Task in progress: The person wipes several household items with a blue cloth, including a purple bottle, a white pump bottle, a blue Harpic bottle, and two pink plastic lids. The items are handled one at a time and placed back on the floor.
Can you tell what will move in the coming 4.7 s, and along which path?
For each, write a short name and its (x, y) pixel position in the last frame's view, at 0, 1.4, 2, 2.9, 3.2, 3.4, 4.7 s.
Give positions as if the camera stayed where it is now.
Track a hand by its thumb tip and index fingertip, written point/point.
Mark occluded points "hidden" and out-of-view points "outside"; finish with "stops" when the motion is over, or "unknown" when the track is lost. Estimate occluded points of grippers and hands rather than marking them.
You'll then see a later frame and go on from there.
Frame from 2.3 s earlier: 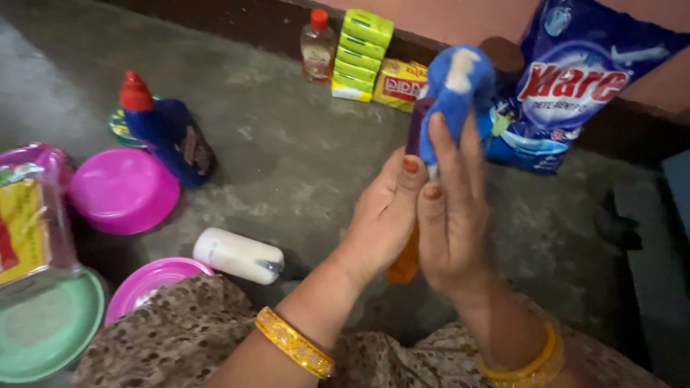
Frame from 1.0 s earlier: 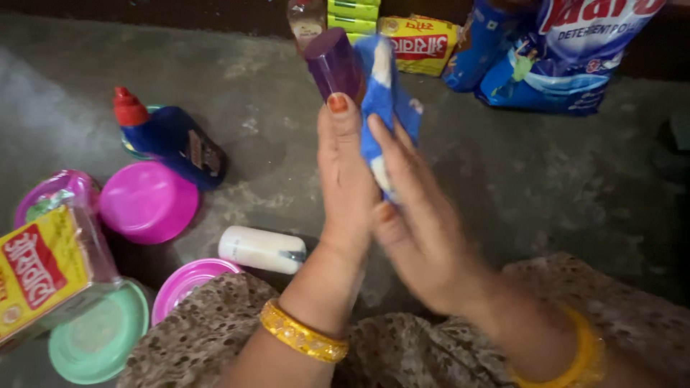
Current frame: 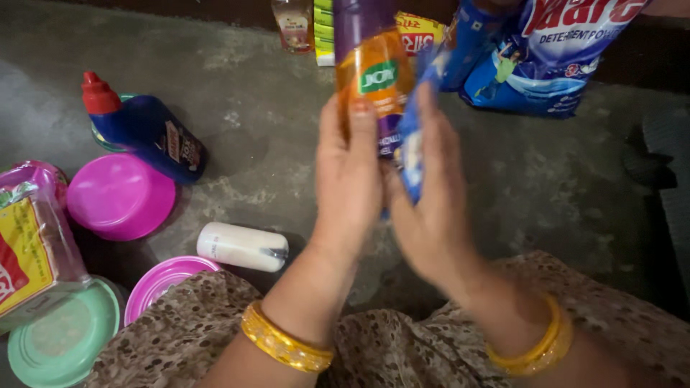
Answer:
orange bottle with purple cap: (375, 92) (291, 12) outside (284, 7) stops
blue patterned cloth: (416, 135) (427, 148) (427, 148) (427, 148) (427, 148) (427, 148) (352, 163)
white pump bottle: (244, 247) (244, 247) (244, 247) (244, 247) (244, 247) (253, 225) (336, 122)
left hand: (357, 104)/(372, 87) (289, 30)/(279, 5) (314, 42)/(280, 24) (335, 64)/(308, 49) (311, 142)/(308, 142) (269, 214)/(264, 198) (342, 120)/(331, 103)
right hand: (381, 155)/(429, 74) outside outside (303, 6)/outside (312, 128)/(303, 88) (287, 219)/(274, 169) (375, 151)/(383, 105)

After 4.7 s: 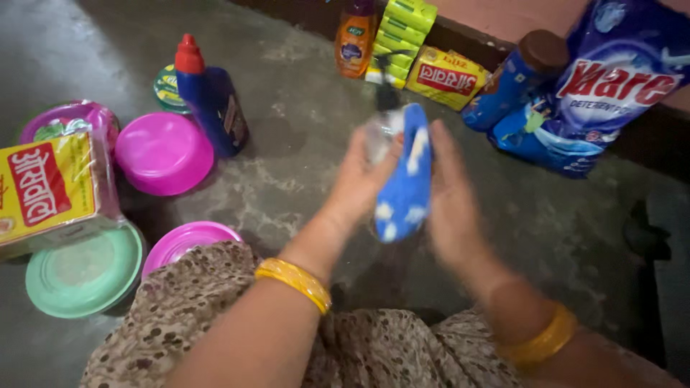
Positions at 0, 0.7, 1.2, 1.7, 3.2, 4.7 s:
blue patterned cloth: (406, 178) (447, 175) (416, 195) (443, 164) (453, 169) (462, 183)
white pump bottle: (383, 140) (421, 160) (394, 128) (427, 159) (435, 193) (442, 119)
left hand: (403, 140)/(389, 123) (454, 168)/(429, 136) (337, 89)/(395, 97) (435, 203)/(420, 146) (451, 231)/(445, 166) (451, 167)/(423, 112)
right hand: (427, 172)/(441, 135) (460, 178)/(474, 119) (442, 176)/(423, 148) (456, 166)/(452, 145) (457, 151)/(442, 152) (485, 151)/(472, 145)

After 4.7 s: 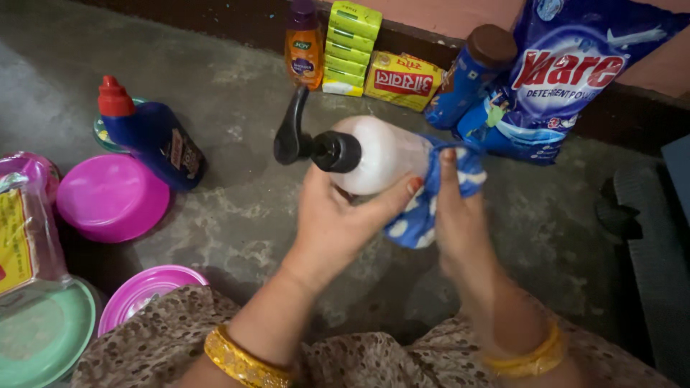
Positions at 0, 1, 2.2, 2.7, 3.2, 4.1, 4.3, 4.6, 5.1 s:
blue patterned cloth: (433, 192) (385, 192) (408, 202) (399, 237) (377, 222) (356, 208) (367, 216) (362, 218) (368, 201)
white pump bottle: (377, 156) (368, 170) (378, 191) (366, 195) (345, 185) (321, 182) (336, 185) (338, 166) (339, 170)
left hand: (413, 186)/(377, 129) (387, 203)/(386, 154) (383, 152)/(402, 145) (378, 178)/(380, 145) (377, 157)/(374, 157) (276, 120)/(330, 143) (298, 118)/(327, 136) (352, 143)/(367, 143) (319, 145)/(335, 142)
right hand: (452, 156)/(440, 149) (327, 261)/(414, 117) (391, 189)/(419, 114) (416, 185)/(384, 176) (396, 224)/(406, 154) (338, 239)/(373, 150) (335, 246)/(370, 157) (348, 258)/(390, 158) (358, 225)/(380, 162)

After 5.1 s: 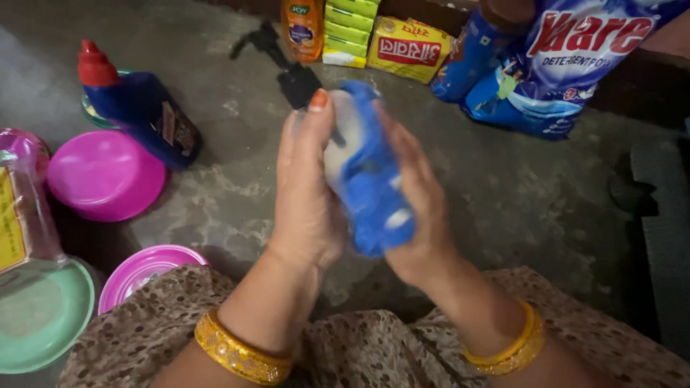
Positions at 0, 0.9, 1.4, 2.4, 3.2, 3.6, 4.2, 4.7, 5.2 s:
blue patterned cloth: (374, 178) (402, 163) (373, 194) (438, 159) (453, 180) (410, 154) (426, 134) (411, 177) (424, 139)
white pump bottle: (341, 145) (360, 147) (344, 134) (395, 162) (411, 193) (351, 122) (379, 133) (346, 136) (306, 46)
left hand: (318, 118)/(336, 115) (370, 122)/(376, 127) (374, 128)/(353, 108) (408, 193)/(383, 137) (432, 197)/(426, 137) (360, 123)/(359, 86) (411, 148)/(375, 102) (353, 114)/(335, 86) (338, 74)/(312, 21)
right hand: (364, 205)/(386, 135) (360, 191)/(387, 127) (387, 220)/(396, 130) (390, 179)/(395, 157) (477, 139)/(458, 130) (405, 179)/(392, 159) (437, 147)/(407, 123) (412, 149)/(423, 144) (303, 42)/outside

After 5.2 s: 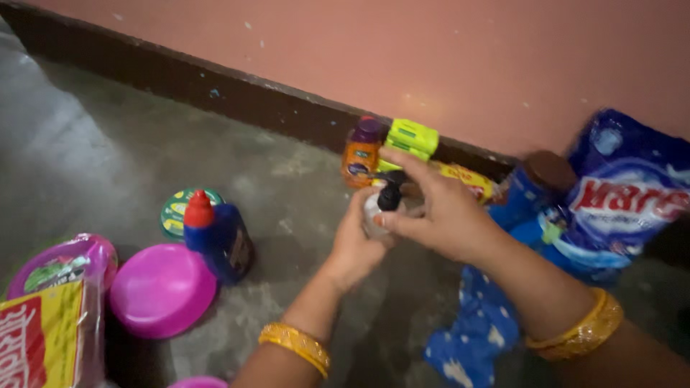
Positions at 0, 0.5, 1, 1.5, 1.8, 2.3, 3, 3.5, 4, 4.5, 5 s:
blue patterned cloth: (474, 329) (474, 329) (474, 329) (474, 329) (474, 329) (474, 329) (474, 329) (433, 291) outside (435, 359) outside
white pump bottle: (379, 212) (336, 151) (334, 131) (337, 139) (331, 153) stops
blue Harpic bottle with red cap: (220, 239) (220, 239) (220, 239) (220, 239) (220, 239) (224, 224) (345, 257) (372, 278) (378, 297) (371, 283) (381, 275)
left hand: (403, 235)/(384, 189) (354, 176)/(309, 159) (347, 169)/(326, 147) (354, 166)/(333, 157) (363, 168)/(345, 153) (249, 272)/(254, 251) (347, 278)/(318, 247) (384, 273)/(354, 250) (308, 274)/(339, 249) (402, 310)/(379, 269) (417, 333)/(412, 294)
right hand: (385, 222)/(387, 154) (336, 127)/(336, 106) (333, 108)/(338, 89) (339, 122)/(344, 90) (303, 106)/(309, 63) (186, 221)/(178, 185) (391, 264)/(397, 224) (455, 323)/(440, 275) outside/(436, 306) outside/(446, 345) outside/(459, 349)

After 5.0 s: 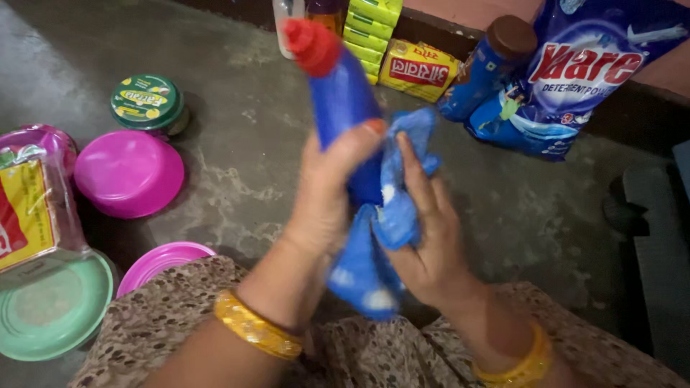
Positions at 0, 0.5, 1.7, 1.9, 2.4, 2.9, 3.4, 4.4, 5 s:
blue patterned cloth: (388, 216) (445, 185) (464, 188) (468, 183) (401, 204) (461, 198) (416, 220) (396, 238) (436, 216)
blue Harpic bottle with red cap: (347, 124) (362, 132) (421, 250) (418, 234) (345, 152) (390, 145) (360, 141) (347, 143) (410, 151)
left hand: (372, 129)/(372, 114) (409, 150)/(353, 92) (456, 272)/(436, 217) (449, 240)/(445, 196) (338, 120)/(338, 117) (436, 155)/(425, 131) (412, 148)/(403, 134) (327, 101)/(361, 117) (419, 163)/(429, 157)
right hand: (385, 218)/(413, 158) (454, 163)/(443, 164) (461, 171)/(459, 147) (480, 150)/(462, 145) (376, 224)/(390, 144) (480, 154)/(446, 143) (443, 185)/(441, 167) (378, 223)/(384, 155) (447, 175)/(434, 150)

